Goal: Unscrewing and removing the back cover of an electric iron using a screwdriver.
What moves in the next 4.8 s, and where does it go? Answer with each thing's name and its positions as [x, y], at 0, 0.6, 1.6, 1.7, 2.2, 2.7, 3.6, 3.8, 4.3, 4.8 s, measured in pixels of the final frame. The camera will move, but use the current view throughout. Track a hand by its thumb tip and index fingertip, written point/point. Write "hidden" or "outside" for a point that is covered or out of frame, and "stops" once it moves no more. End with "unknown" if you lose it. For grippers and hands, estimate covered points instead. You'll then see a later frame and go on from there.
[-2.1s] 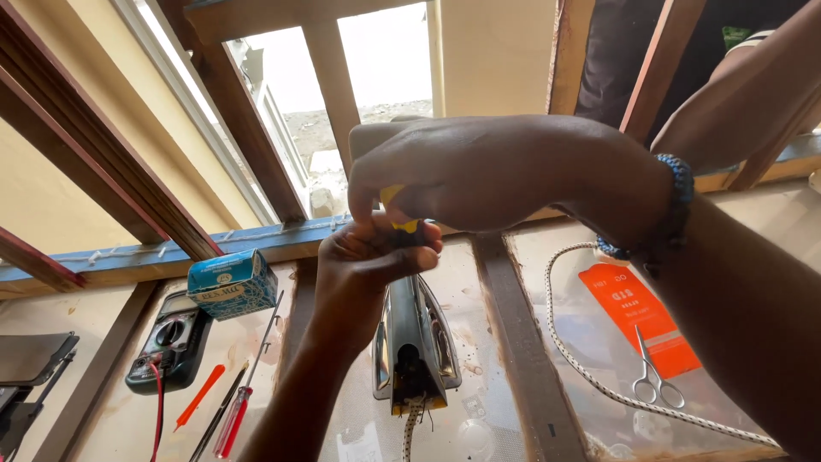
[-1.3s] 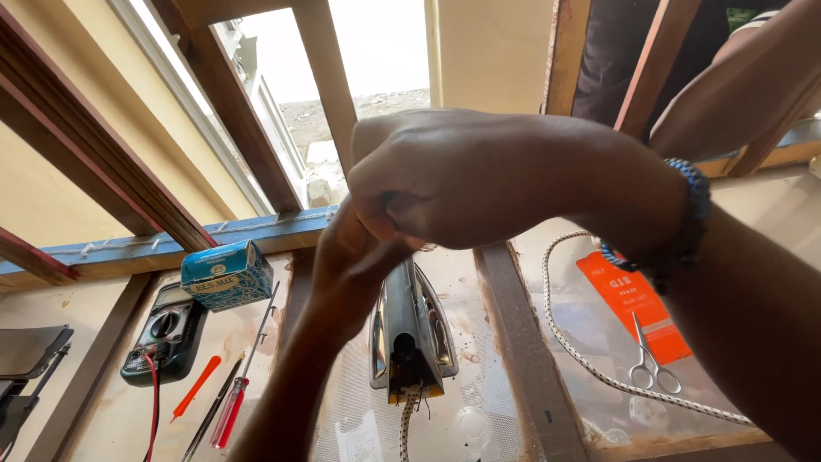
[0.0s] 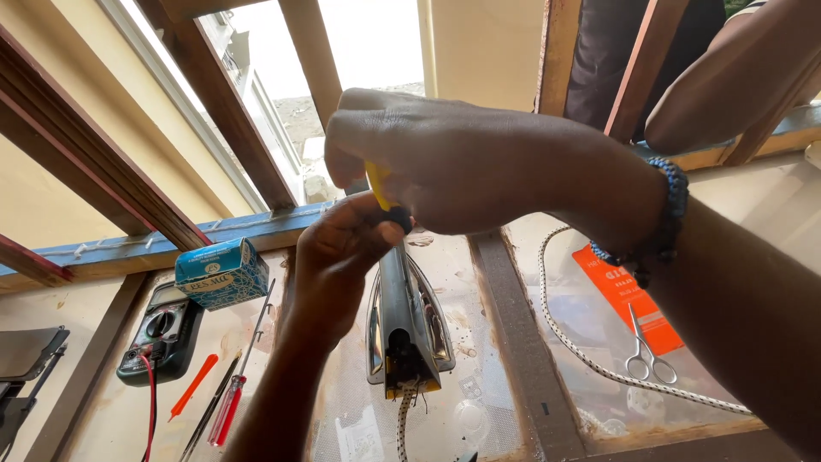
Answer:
yellow and black screwdriver: [391, 208] [402, 181] [471, 187] [487, 183] [419, 181] [321, 237] [325, 237] [322, 237] [322, 236] [336, 229]
left hand: [400, 230]/[405, 206] [428, 253]/[386, 239] [421, 284]/[416, 278] [414, 284]/[414, 282] [337, 260]/[341, 269] [363, 322]/[376, 298] [365, 313]/[380, 303] [366, 313]/[382, 300] [366, 311]/[383, 301] [319, 242]/[339, 232]
right hand: [411, 187]/[358, 183] [364, 215]/[372, 161] [469, 148]/[478, 141] [486, 137]/[498, 125] [420, 113]/[429, 104] [302, 193]/[307, 191] [306, 189]/[304, 185] [303, 188]/[296, 186] [280, 207]/[298, 201] [296, 188]/[326, 204]

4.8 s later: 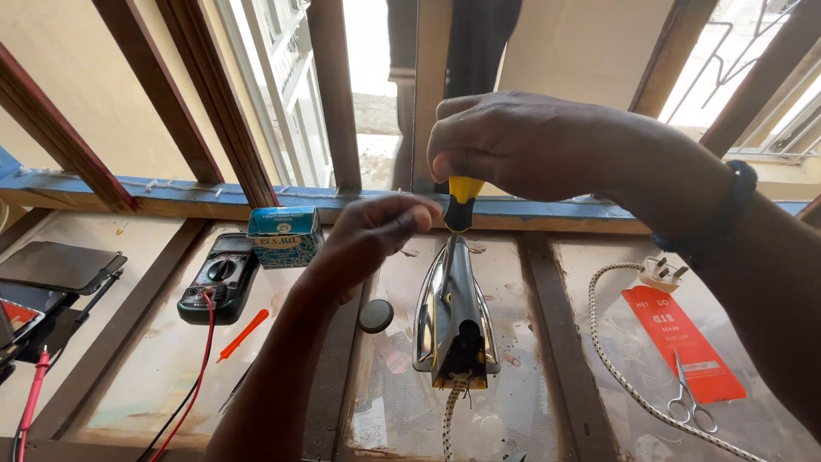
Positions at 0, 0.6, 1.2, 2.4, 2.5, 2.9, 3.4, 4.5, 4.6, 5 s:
yellow and black screwdriver: [459, 209] [465, 198] [471, 186] [470, 196] [463, 202] [473, 217] [464, 206] [461, 215] [461, 212] [464, 198]
left hand: [425, 220]/[438, 216] [459, 204]/[462, 177] [477, 218]/[480, 198] [463, 206]/[473, 195] [459, 219]/[469, 210] [482, 251]/[477, 233] [482, 227]/[470, 212] [486, 229]/[483, 202] [479, 219]/[453, 224] [465, 226]/[468, 207]
right hand: [437, 164]/[452, 185] [456, 175]/[428, 178] [433, 125]/[423, 135] [449, 125]/[440, 128] [410, 144]/[419, 138] [477, 161]/[463, 173] [421, 105]/[430, 132] [416, 118]/[420, 132] [404, 102]/[410, 133] [452, 141]/[424, 150]

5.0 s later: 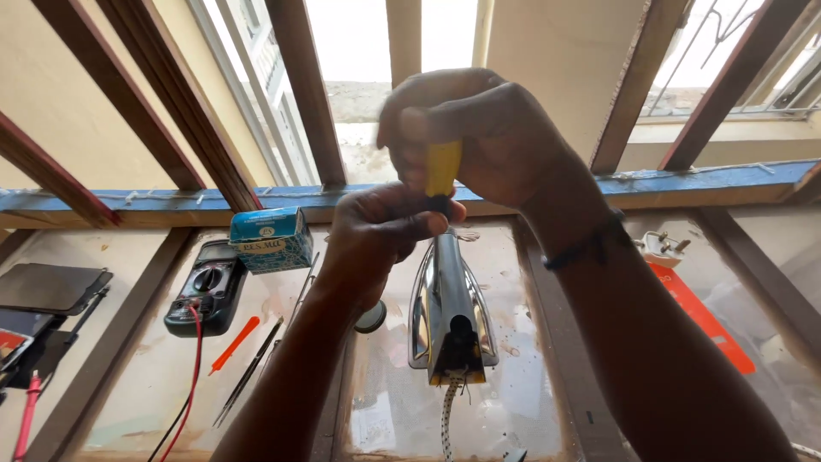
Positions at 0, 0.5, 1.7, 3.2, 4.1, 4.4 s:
yellow and black screwdriver: [440, 193] [446, 218] [450, 209] [446, 202] [441, 206] [441, 199]
left hand: [446, 221]/[449, 200] [439, 214]/[447, 206] [437, 223]/[443, 220] [447, 229]/[436, 204] [476, 229]/[446, 209] [460, 235]/[434, 203]
right hand: [415, 134]/[388, 144] [447, 131]/[435, 152] [438, 167]/[441, 175] [455, 178]/[424, 204] [391, 161]/[441, 172] [450, 176]/[420, 193]

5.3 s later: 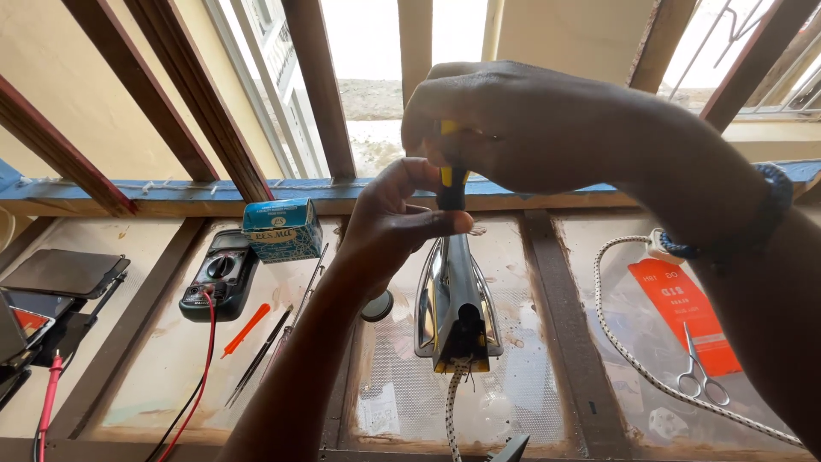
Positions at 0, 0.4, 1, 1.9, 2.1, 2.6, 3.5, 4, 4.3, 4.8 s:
yellow and black screwdriver: [450, 190] [443, 193] [444, 196] [444, 191] [442, 188] [446, 186] [441, 195] [456, 189] [440, 208] [449, 195]
left hand: [470, 224]/[449, 188] [474, 212]/[457, 194] [473, 221]/[458, 182] [440, 196]/[466, 182] [461, 217]/[429, 197] [448, 214]/[452, 188] [471, 215]/[452, 173] [470, 238]/[459, 208] [464, 228]/[442, 209] [456, 222]/[443, 191]
right hand: [438, 138]/[422, 160] [413, 149]/[436, 140] [384, 188]/[432, 167] [421, 145]/[402, 153] [428, 175]/[396, 158] [445, 138]/[401, 159] [383, 185]/[436, 133] [446, 197]/[412, 189] [418, 165]/[430, 171] [410, 156]/[433, 138]

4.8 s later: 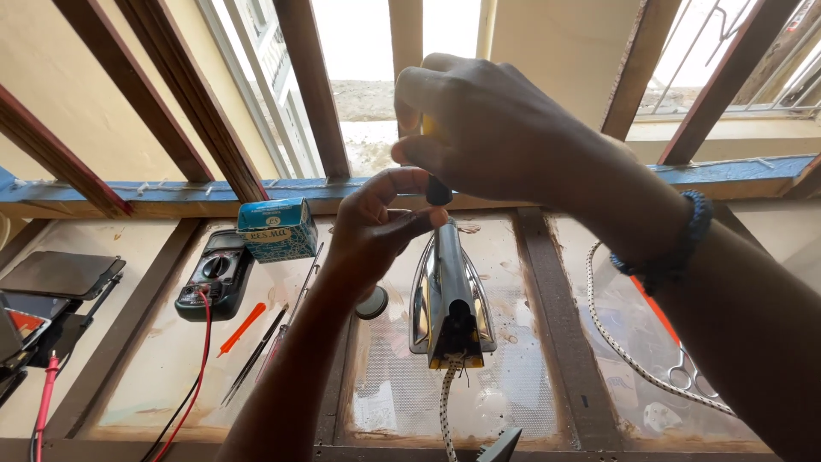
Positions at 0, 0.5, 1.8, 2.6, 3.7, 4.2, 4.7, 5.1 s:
yellow and black screwdriver: [437, 190] [430, 200] [558, 214] [543, 293] [561, 314] stops
black tweezers: [257, 353] [257, 353] [257, 353] [257, 353] [257, 353] [257, 353] [269, 328] [408, 250]
left hand: [447, 217]/[434, 187] [437, 285]/[437, 282] [302, 280]/[317, 283] [395, 257]/[401, 253] [287, 273]/[290, 276] [280, 306]/[283, 304] [299, 274]/[292, 269] [376, 167]/[373, 154]
right hand: [400, 152]/[422, 134] [416, 165]/[417, 172] [583, 198]/[591, 190] [520, 298]/[533, 277] [487, 285]/[492, 284] [486, 285]/[490, 283] [487, 274]/[484, 274] [507, 223]/[494, 222]

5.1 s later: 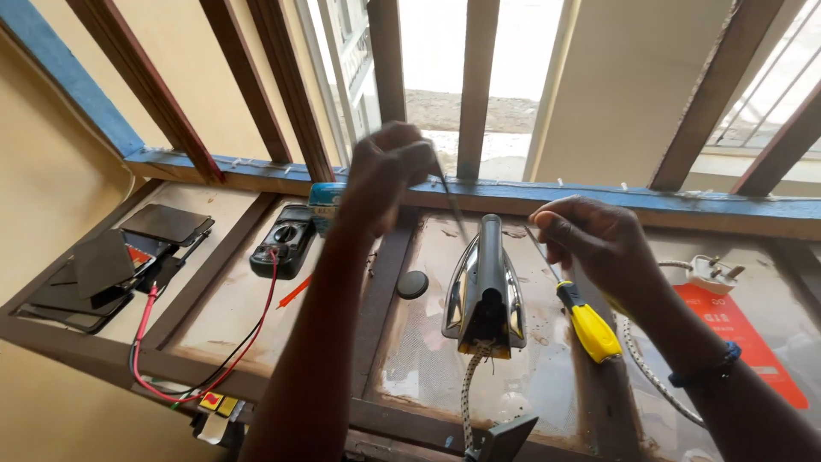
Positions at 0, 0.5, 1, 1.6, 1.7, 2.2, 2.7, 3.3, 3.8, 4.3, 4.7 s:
black iron handle cover: [488, 289] [488, 289] [488, 279] [506, 237] [513, 227] [590, 201] [632, 205] [695, 244] [706, 225] [667, 201] [667, 201]
black tweezers: [449, 199] [566, 223] [568, 227] [599, 234] [600, 247] [692, 198] [726, 200] [778, 221] [788, 215] [668, 171] [570, 243]
left hand: [434, 157]/[433, 146] [485, 214]/[490, 202] [503, 243]/[511, 223] [487, 213]/[486, 202] [487, 203]/[483, 193] [515, 215]/[521, 195] [517, 250]/[528, 245] [520, 250]/[528, 249] [509, 245]/[520, 242] [470, 234]/[479, 232] [480, 245]/[482, 248]
right hand: [549, 222]/[536, 222] [533, 236]/[526, 243] [537, 233]/[522, 250] [550, 227]/[531, 239] [539, 238]/[533, 239] [633, 214]/[625, 193] [669, 210]/[662, 185] [736, 246]/[715, 228] [753, 232]/[738, 205] [624, 184]/[613, 182] [528, 256]/[526, 255]

